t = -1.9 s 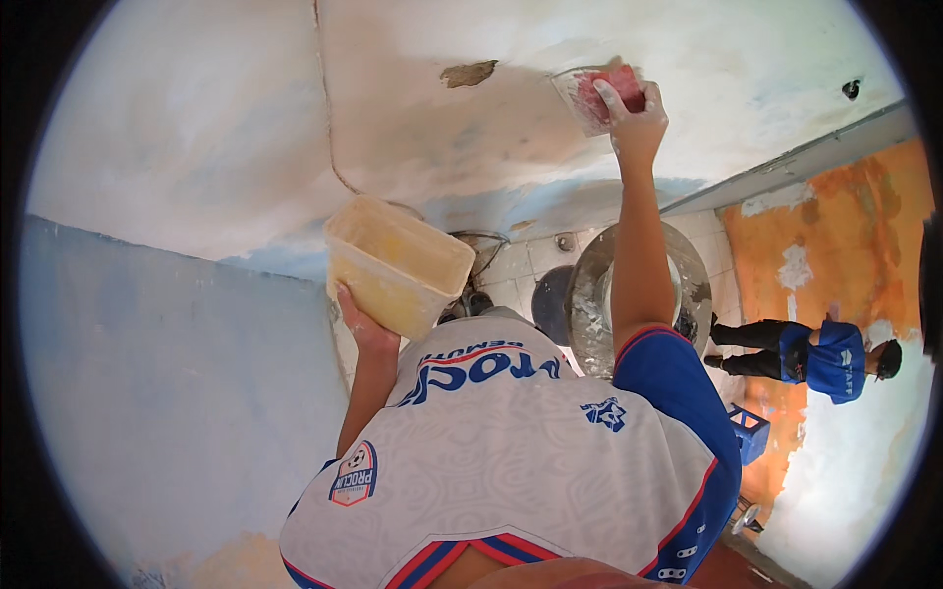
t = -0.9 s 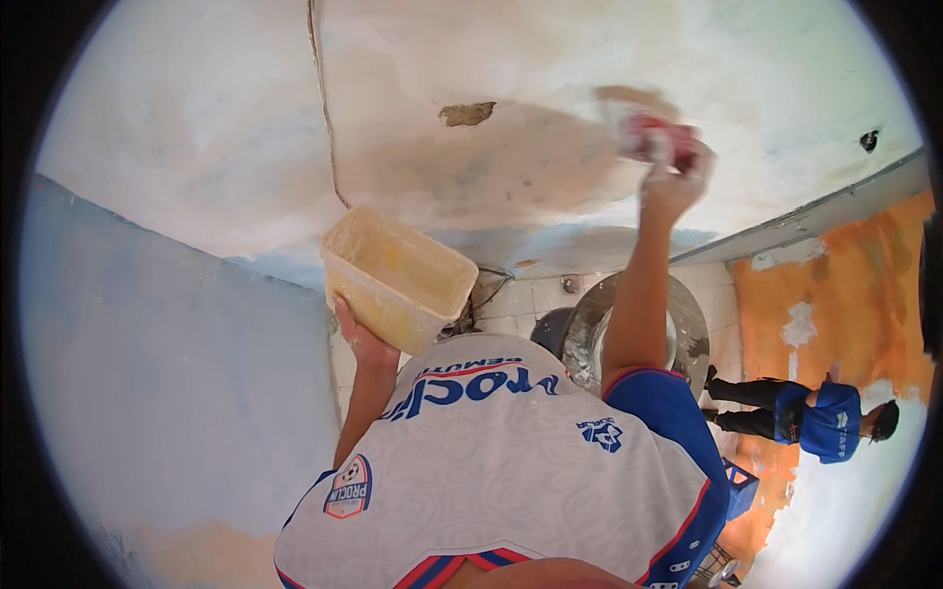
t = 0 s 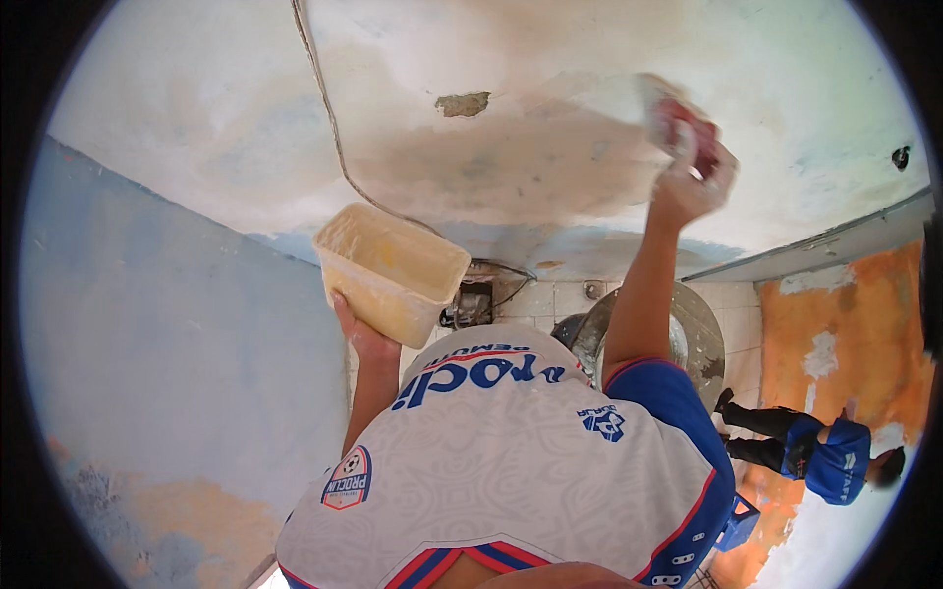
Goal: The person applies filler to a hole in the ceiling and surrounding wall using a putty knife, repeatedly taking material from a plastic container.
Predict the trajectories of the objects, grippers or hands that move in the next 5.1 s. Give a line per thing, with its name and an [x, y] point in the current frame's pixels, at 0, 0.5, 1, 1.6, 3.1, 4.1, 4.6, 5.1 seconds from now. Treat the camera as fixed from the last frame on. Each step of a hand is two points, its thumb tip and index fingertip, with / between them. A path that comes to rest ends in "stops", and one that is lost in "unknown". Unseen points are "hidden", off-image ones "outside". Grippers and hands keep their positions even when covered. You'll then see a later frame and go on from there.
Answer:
red putty knife: [678, 124] [587, 138] [613, 108] [541, 128] [513, 132] [598, 122] [543, 125] [586, 120]
right hand: [684, 126]/[694, 137] [615, 128]/[623, 128] [621, 109]/[634, 103] [575, 124]/[587, 122] [543, 130]/[551, 126] [609, 120]/[621, 112] [564, 131]/[570, 128] [600, 123]/[606, 119]

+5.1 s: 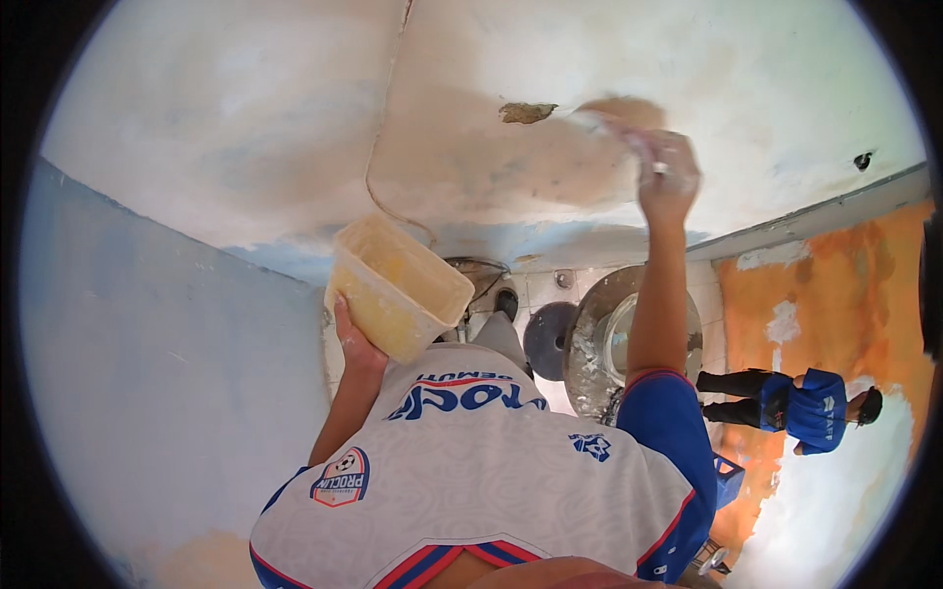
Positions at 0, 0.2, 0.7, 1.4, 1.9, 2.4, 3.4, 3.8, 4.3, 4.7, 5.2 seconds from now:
yellowish plastic container: [398, 286] [386, 272] [381, 256] [414, 256] [423, 250] [403, 248] [392, 271] [407, 281] [404, 294] [409, 293] [419, 300]
red putty knife: [626, 135] [666, 154] [655, 158] [653, 157] [660, 137] [648, 156] [678, 145] [612, 147] [656, 141] [649, 143] [632, 139]
left hand: [336, 296]/[360, 274] [324, 289]/[345, 263] [325, 270]/[340, 243] [347, 264]/[369, 239] [358, 252]/[379, 231] [342, 257]/[364, 232] [329, 287]/[350, 257] [354, 303]/[368, 271] [354, 323]/[363, 287] [360, 324]/[369, 287] [369, 327]/[379, 293]
right hand: [639, 139]/[644, 136] [685, 172]/[690, 167] [658, 157]/[661, 148] [656, 153]/[667, 144] [665, 133]/[680, 122] [650, 149]/[662, 137] [676, 147]/[686, 141] [621, 150]/[629, 141] [663, 140]/[677, 132] [647, 143]/[658, 133] [639, 138]/[655, 126]

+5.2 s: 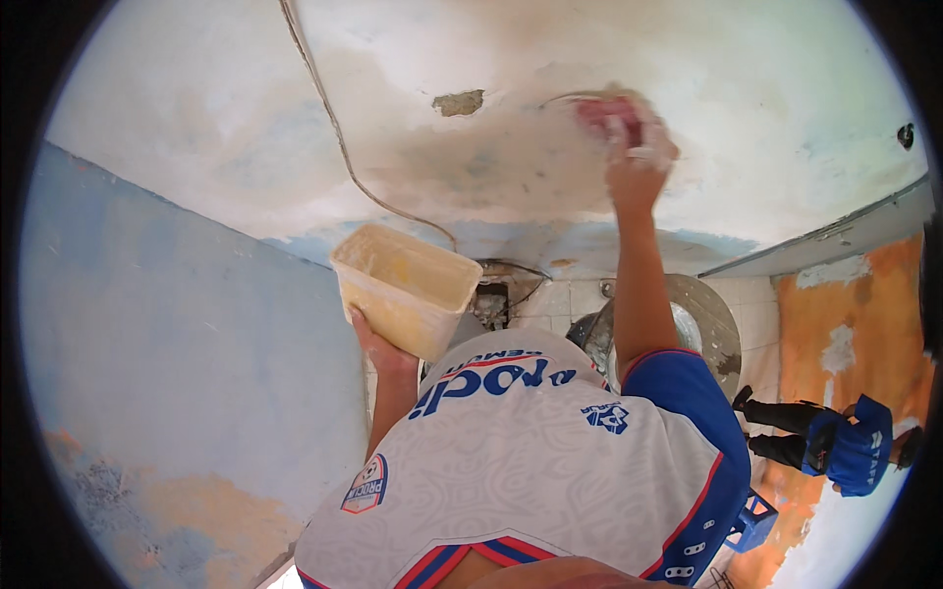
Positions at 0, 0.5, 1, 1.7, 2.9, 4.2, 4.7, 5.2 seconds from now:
yellowish plastic container: [404, 290] [410, 293] [413, 300] [419, 289] [396, 310] [311, 357] [304, 375] [292, 383]
red putty knife: [604, 118] [630, 110] [550, 107] [536, 118] [539, 100] [252, 407] [256, 411] [246, 405]
left hand: [350, 309]/[370, 281] [354, 313]/[375, 284] [356, 320]/[378, 292] [360, 309]/[382, 283] [337, 326]/[361, 297] [258, 353]/[283, 317] [258, 368]/[268, 340] [243, 382]/[259, 342]
right hand: [613, 116]/[629, 99] [629, 109]/[637, 92] [565, 116]/[570, 97] [567, 116]/[580, 98] [555, 102]/[569, 84] [278, 442]/[263, 444] [277, 428]/[262, 431] [259, 412]/[241, 397]

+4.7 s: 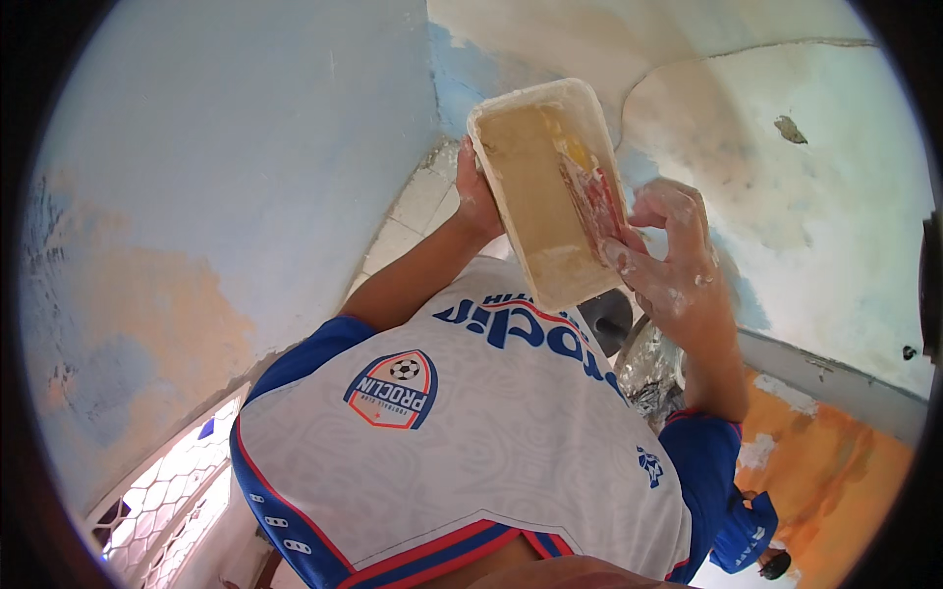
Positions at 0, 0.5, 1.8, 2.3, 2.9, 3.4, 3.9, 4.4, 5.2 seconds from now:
yellowish plastic container: [548, 191] [540, 192] [573, 190] [571, 188] [578, 187] [583, 187] [584, 182] [575, 172] [570, 171]
red putty knife: [597, 206] [565, 184] [603, 166] [600, 186] [608, 164] [613, 184] [618, 162] [599, 170] [604, 183]
left hand: [453, 140]/[528, 122] [434, 143]/[519, 115] [486, 141]/[560, 119] [472, 147]/[551, 121] [495, 142]/[557, 122] [492, 143]/[565, 121] [494, 138]/[568, 118] [469, 133]/[550, 110] [478, 132]/[545, 111]
right hand: [621, 247]/[617, 242] [585, 208]/[584, 170] [612, 190]/[614, 150] [615, 207]/[612, 167] [620, 194]/[615, 152] [628, 202]/[624, 163] [634, 190]/[632, 146] [613, 193]/[607, 154] [627, 197]/[622, 160]

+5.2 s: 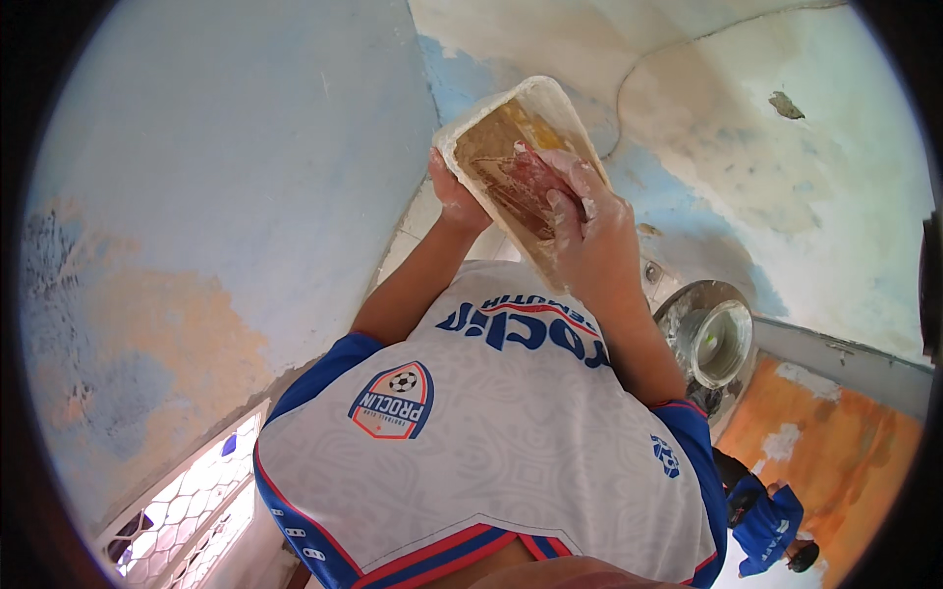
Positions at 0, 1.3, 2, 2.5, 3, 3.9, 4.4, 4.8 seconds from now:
yellowish plastic container: [523, 174] [601, 192] [679, 192] [623, 132] [560, 106] [555, 122] [615, 130] [632, 158]
red putty knife: [533, 184] [686, 200] [786, 217] [822, 211] [770, 166] [805, 210] [813, 227] [811, 195]
left hand: [425, 149]/[491, 118] [525, 144]/[572, 131] [635, 148]/[662, 144] [579, 99]/[611, 92] [514, 69]/[551, 68] [511, 84]/[548, 83] [583, 91]/[611, 90] [602, 122]/[627, 119]
right hand: [562, 195]/[550, 157] [721, 202]/[720, 186] [786, 235]/[790, 219] [802, 207]/[796, 215] [757, 162]/[755, 167] [783, 196]/[780, 197] [795, 216]/[816, 217] [797, 183]/[818, 185]

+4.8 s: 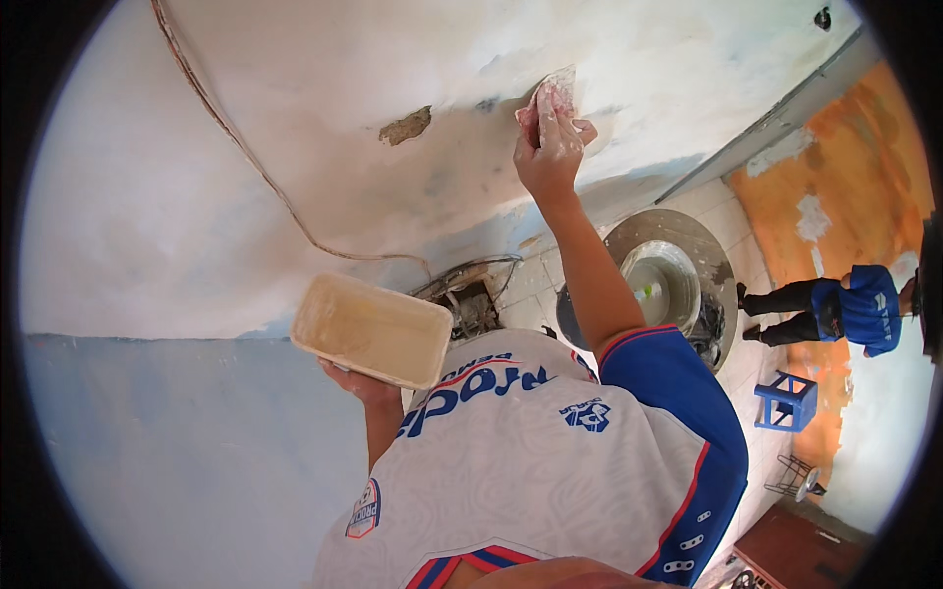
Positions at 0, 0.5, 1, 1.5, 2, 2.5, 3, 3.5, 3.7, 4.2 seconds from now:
yellowish plastic container: [371, 331] [402, 317] [366, 340] [355, 336] [342, 342] [327, 352] [323, 357] [323, 364] [319, 366] [333, 361]
red putty knife: [554, 106] [562, 106] [581, 118] [541, 115] [496, 153] [561, 157] [608, 115] [566, 107] [454, 172] [446, 176]
left hand: [319, 350]/[335, 309] [341, 341]/[357, 302] [328, 374]/[337, 327] [324, 374]/[331, 327] [306, 378]/[318, 331] [291, 385]/[303, 340] [288, 390]/[300, 345] [290, 398]/[300, 356] [285, 401]/[297, 357] [293, 391]/[306, 350]
right hand: [529, 117]/[544, 89] [545, 129]/[551, 94] [549, 133]/[571, 103] [525, 126]/[537, 100] [482, 179]/[476, 156] [534, 158]/[542, 136] [591, 131]/[607, 113] [549, 139]/[561, 118] [466, 183]/[462, 162] [463, 187]/[468, 165]

